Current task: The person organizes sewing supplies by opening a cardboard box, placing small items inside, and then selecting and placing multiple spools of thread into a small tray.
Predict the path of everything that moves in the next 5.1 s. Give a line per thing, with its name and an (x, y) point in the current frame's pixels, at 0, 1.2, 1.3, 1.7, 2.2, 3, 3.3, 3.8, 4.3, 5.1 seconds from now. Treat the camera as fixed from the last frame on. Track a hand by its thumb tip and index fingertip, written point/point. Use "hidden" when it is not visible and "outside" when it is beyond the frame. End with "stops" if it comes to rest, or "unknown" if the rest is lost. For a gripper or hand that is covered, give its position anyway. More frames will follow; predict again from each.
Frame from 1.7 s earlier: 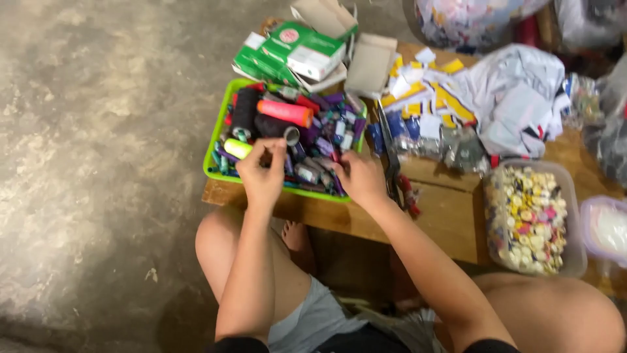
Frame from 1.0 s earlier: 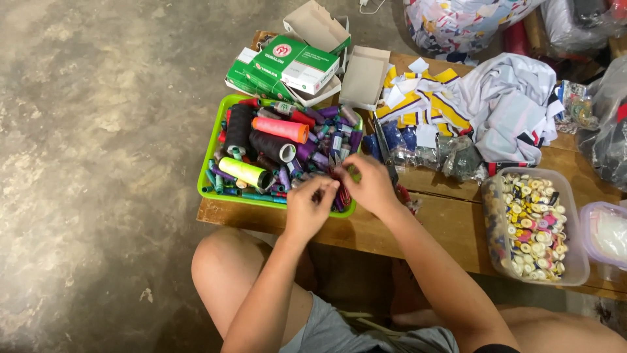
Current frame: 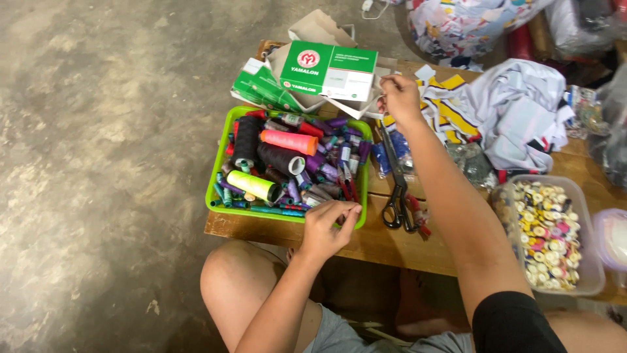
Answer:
green Yamalon box lid: (328, 71) hidden hidden (421, 211) (298, 188) (454, 260) (468, 253) (446, 242) (423, 231) (457, 223)
white cardboard box base: hidden (389, 151) (381, 158) (354, 168) (321, 179) hidden hidden hidden hidden hidden
empty grey cardboard tray: (351, 98) (425, 243) (426, 232) (436, 154) (302, 76) stops
left hand: (358, 207)/(361, 210) (377, 193)/(383, 185) (373, 201)/(375, 191) (370, 237)/(369, 206) (308, 231)/(299, 217) (433, 306)/(436, 248) (442, 283)/(435, 233) (439, 269)/(439, 242) (426, 285)/(435, 276) (391, 244)/(383, 219)
right hand: (383, 83)/(378, 82) (475, 247)/(467, 243) (476, 243)/(469, 239) (470, 190)/(469, 186) (359, 84)/(355, 82) (490, 252)/(448, 241) (481, 265)/(464, 239) (443, 271)/(466, 244) (408, 263)/(438, 222) (441, 249)/(488, 214)

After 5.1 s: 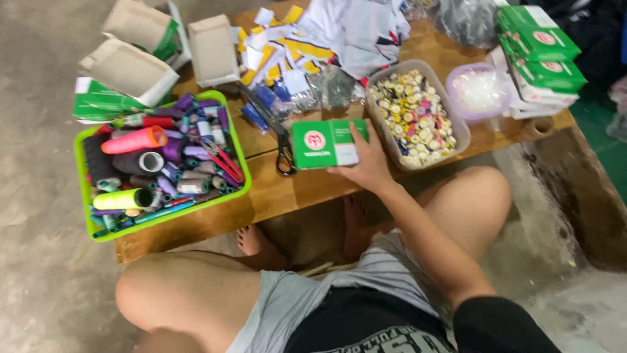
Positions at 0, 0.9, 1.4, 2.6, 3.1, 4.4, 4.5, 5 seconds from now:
green Yamalon box lid: (330, 144) (312, 170) (353, 122) (346, 80) stops
white cardboard box base: hidden (314, 184) (305, 164) (322, 185) (315, 190) (360, 171) (357, 171) (336, 172)
left hand: (258, 191)/(238, 173) (331, 196)/(315, 172) (297, 192)/(293, 170) (308, 190)/(308, 181) (301, 184)/(299, 180) (309, 152)/(278, 141) (302, 155)/(279, 145) (308, 161)/(279, 129)
right hand: (331, 174)/(353, 124) (325, 189)/(325, 165) (372, 133)/(364, 141) (304, 172)/(301, 172) (272, 166)/(271, 160) (344, 193)/(365, 138) (341, 190)/(356, 141) (342, 130)/(335, 123)

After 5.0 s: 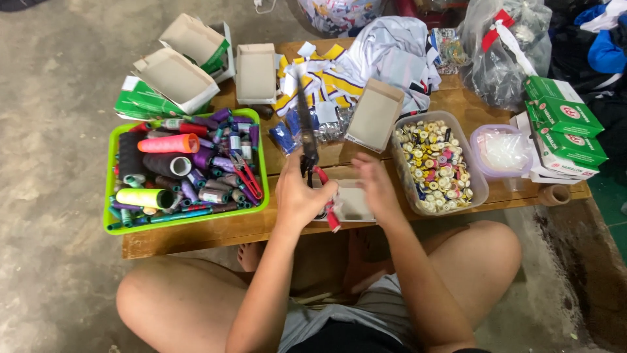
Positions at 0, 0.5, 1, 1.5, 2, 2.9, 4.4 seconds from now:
green Yamalon box lid: (374, 115) (373, 113) (337, 127) (328, 140) (335, 140) (357, 106) (357, 106)
white cardboard box base: (348, 201) (348, 201) (348, 201) (348, 201) (348, 201) (333, 195) (331, 197)
large black scissors: (309, 142) (419, 156) (401, 60) (388, 72) (389, 78) stops
left hand: (331, 186)/(307, 151) (370, 153)/(373, 135) (339, 165)/(340, 159) (334, 176)/(332, 171) (346, 193)/(346, 171) (323, 217)/(321, 214) (322, 219)/(313, 203)
right hand: (367, 163)/(359, 154) (421, 153)/(416, 147) (400, 60)/(403, 59) (392, 79)/(392, 77) (363, 169)/(361, 153) (362, 188)/(369, 174) (363, 193)/(367, 184)

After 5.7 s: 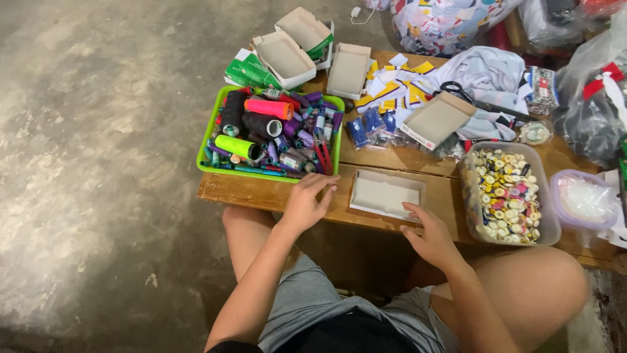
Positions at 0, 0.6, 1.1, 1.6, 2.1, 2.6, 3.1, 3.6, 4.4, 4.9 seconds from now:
lavender thread spool: (305, 137) hidden hidden hidden hidden hidden (325, 143) (303, 131) (301, 119) (317, 128)
left hand: (333, 187)/(342, 181) (302, 141)/(307, 135) (308, 140)/(320, 115) (289, 111)/(296, 108) (305, 124)/(308, 121) (292, 148)/(294, 135) (318, 148)/(321, 142) (307, 140)/(282, 107) (299, 124)/(297, 112) (314, 134)/(314, 117)
right hand: (403, 230)/(404, 205) (394, 235)/(391, 217) (392, 234)/(388, 217) (393, 236)/(389, 217) (391, 236)/(387, 218) (395, 234)/(391, 218) (357, 176)/(359, 142) (315, 133)/(311, 126) (321, 135)/(319, 126) (327, 136)/(333, 102)

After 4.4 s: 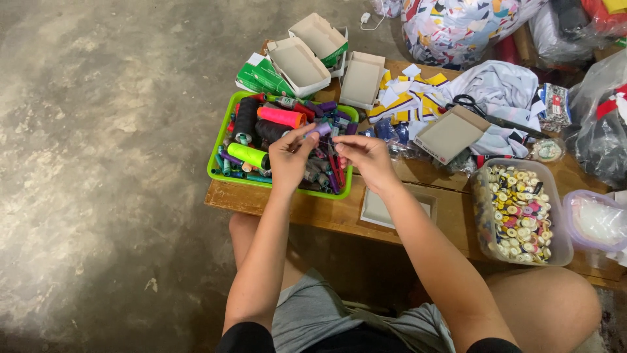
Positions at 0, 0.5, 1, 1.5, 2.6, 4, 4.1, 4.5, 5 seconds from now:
lavender thread spool: (318, 131) (335, 141) (347, 128) (367, 113) (372, 173) (323, 190) (321, 194) (335, 194) (333, 197)
red thread snips: (337, 169) (337, 169) (337, 169) (337, 169) (337, 169) (337, 169) (337, 169) (333, 163) (356, 157)
left hand: (316, 136)/(315, 124) (332, 147)/(333, 131) (331, 141)/(323, 119) (323, 163)/(314, 123) (319, 165)/(308, 158) (313, 195)/(314, 183) (312, 199)/(312, 186) (324, 199)/(326, 186) (322, 200)/(324, 189)
right hand: (337, 148)/(335, 138) (345, 150)/(352, 115) (352, 139)/(349, 123) (370, 125)/(371, 111) (374, 183)/(378, 170) (349, 171)/(350, 159) (331, 164)/(339, 160) (333, 157)/(341, 153) (357, 151)/(355, 152)

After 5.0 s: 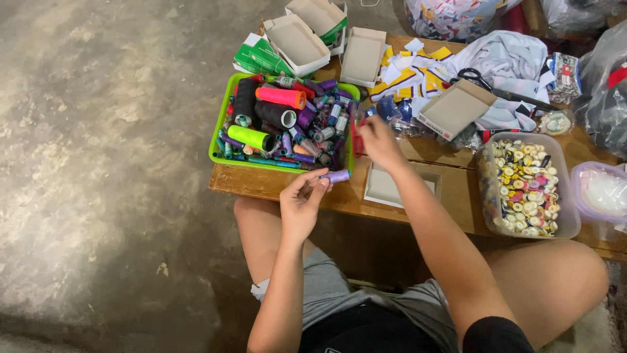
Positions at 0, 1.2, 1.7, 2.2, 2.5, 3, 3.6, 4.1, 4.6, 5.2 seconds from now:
lavender thread spool: (335, 176) (486, 190) (468, 190) (449, 193) (447, 196) (443, 194) (434, 195) (429, 185) (435, 189) (424, 184)
red thread snips: (358, 135) (531, 205) (512, 208) (490, 207) (487, 213) (480, 212) (483, 205) (470, 203) (468, 205) (483, 186)
left hand: (325, 180)/(326, 169) (481, 193)/(479, 178) (456, 198)/(453, 174) (441, 199)/(436, 165) (440, 199)/(440, 179) (436, 200)/(433, 177) (433, 205)/(436, 186) (425, 193)/(426, 176) (434, 201)/(435, 180) (421, 194)/(418, 175)
right hand: (359, 129)/(357, 131) (482, 197)/(494, 188) (468, 196)/(477, 190) (446, 201)/(456, 191) (450, 201)/(453, 196) (447, 203)/(449, 195) (445, 198)/(444, 192) (451, 203)/(452, 181) (450, 206)/(446, 190) (464, 193)/(479, 162)

